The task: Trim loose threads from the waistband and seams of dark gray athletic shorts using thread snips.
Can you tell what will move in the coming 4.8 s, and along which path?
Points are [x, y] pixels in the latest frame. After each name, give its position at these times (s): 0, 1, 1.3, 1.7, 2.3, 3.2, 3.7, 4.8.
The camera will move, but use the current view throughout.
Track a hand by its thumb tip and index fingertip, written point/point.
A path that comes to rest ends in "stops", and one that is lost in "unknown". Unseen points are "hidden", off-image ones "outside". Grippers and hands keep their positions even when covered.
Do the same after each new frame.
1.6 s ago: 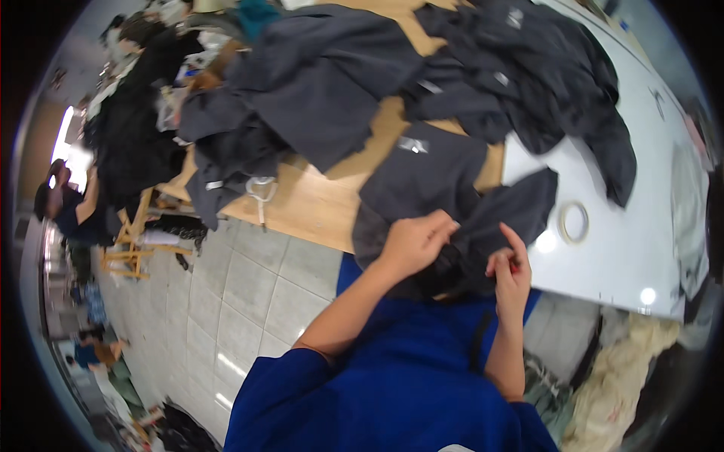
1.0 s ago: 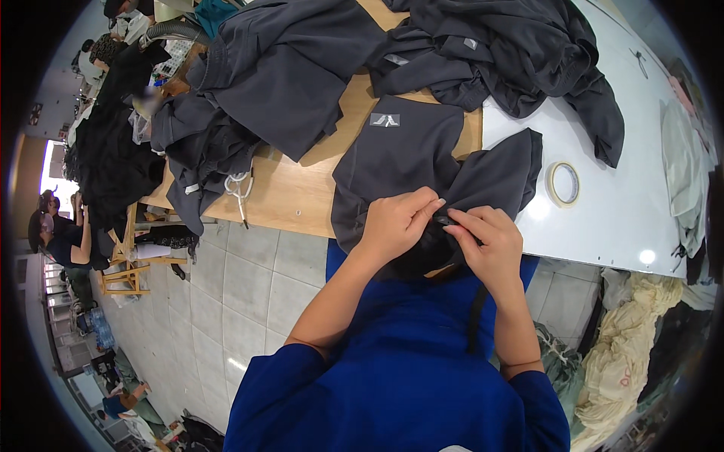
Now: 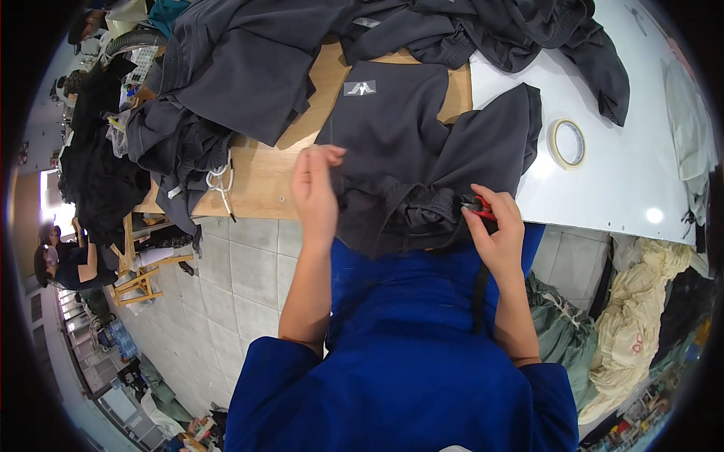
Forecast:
dark gray athletic shorts: [421, 162] [402, 151] [403, 148] [410, 152] [413, 149] [402, 155] [397, 162] [410, 175]
red thread snips: [480, 207] [462, 225] [496, 214] [466, 205] [460, 199] [477, 195] [448, 262] [433, 192]
left hand: [325, 152]/[336, 156] [321, 183]/[352, 166] [350, 167]/[363, 149] [399, 182]/[410, 169] [408, 187]/[421, 173] [390, 214]/[388, 196] [314, 205]/[326, 185] [371, 236]/[371, 183]
right hand: [468, 213]/[475, 190] [454, 232]/[456, 211] [476, 222]/[487, 186] [462, 212]/[471, 182] [463, 208]/[468, 182] [476, 205]/[473, 186] [449, 260]/[439, 245] [432, 201]/[431, 170]

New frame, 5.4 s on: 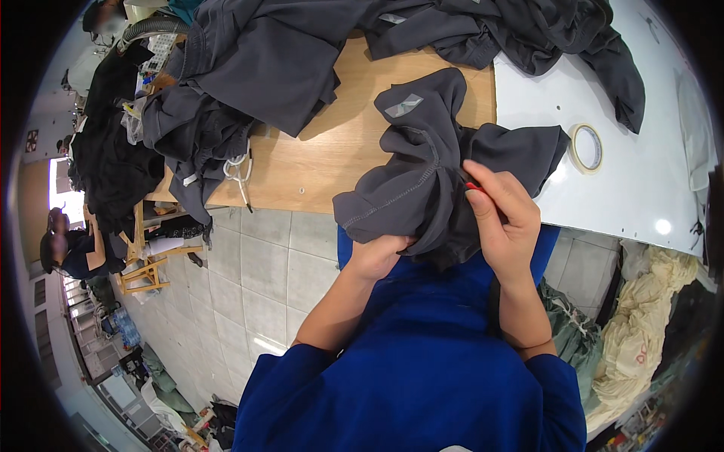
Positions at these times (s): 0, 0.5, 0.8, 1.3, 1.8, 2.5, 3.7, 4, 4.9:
dark gray athletic shorts: [436, 172] [443, 167] [419, 159] [399, 146] [406, 145] [406, 153] [422, 153] [425, 153] [429, 153]
red thread snips: [469, 184] [504, 167] [521, 170] [548, 252] hidden hidden [514, 214] [515, 214] [530, 194]
left hand: [407, 239]/[406, 188] [321, 188]/[400, 154] [292, 145]/[345, 123] [333, 169]/[349, 163] [394, 176]/[396, 183] [396, 194]/[407, 195] [451, 218]/[460, 204] [456, 219]/[463, 206] [430, 219]/[437, 194]
right hand: [464, 195]/[470, 163] [477, 159]/[475, 152] [512, 151]/[508, 117] [544, 245]/[544, 238] [550, 227]/[557, 223] [556, 233]/[558, 228] [488, 224]/[492, 202] [489, 225]/[492, 202] [530, 198]/[531, 180]

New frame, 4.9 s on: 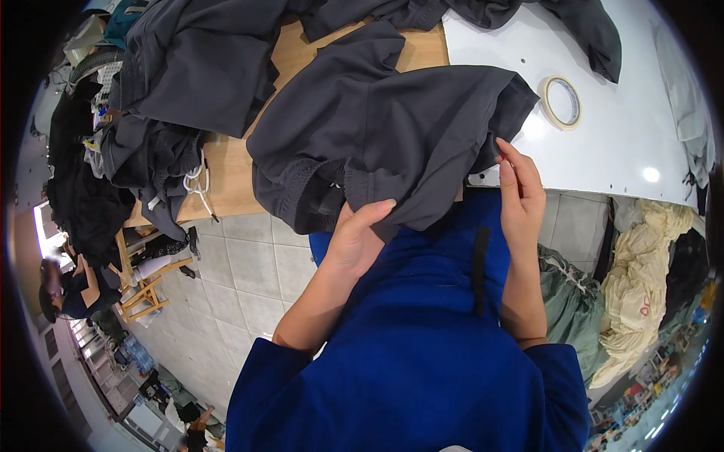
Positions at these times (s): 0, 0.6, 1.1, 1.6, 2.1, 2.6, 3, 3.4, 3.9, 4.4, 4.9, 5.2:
dark gray athletic shorts: [379, 130] [379, 131] [379, 135] [387, 135] [393, 135] [394, 137] [396, 134] [396, 131] [391, 135] [407, 127] stops
red thread snips: [501, 159] [498, 168] [502, 176] [486, 210] [541, 140] [512, 205] [519, 176] [537, 179] [531, 159] [503, 184] [502, 184] [524, 180]
left hand: [388, 202]/[395, 173] [339, 178]/[368, 157] [297, 201]/[293, 175] [306, 210]/[301, 187] [280, 150]/[287, 144] [317, 153]/[291, 127] [365, 113]/[354, 123] [358, 97]/[343, 123] [477, 162]/[479, 149] [480, 151]/[478, 146] [480, 151]/[478, 147] [492, 150]/[492, 143]
right hand: [501, 164]/[500, 143] [479, 167]/[488, 136] [477, 159]/[477, 158] [475, 188]/[471, 160] [528, 127]/[523, 123] [487, 177]/[481, 160] [497, 153]/[488, 141] [522, 156]/[513, 145] [519, 163]/[532, 149] [491, 181]/[504, 163] [491, 176]/[501, 159] [511, 172]/[525, 157]

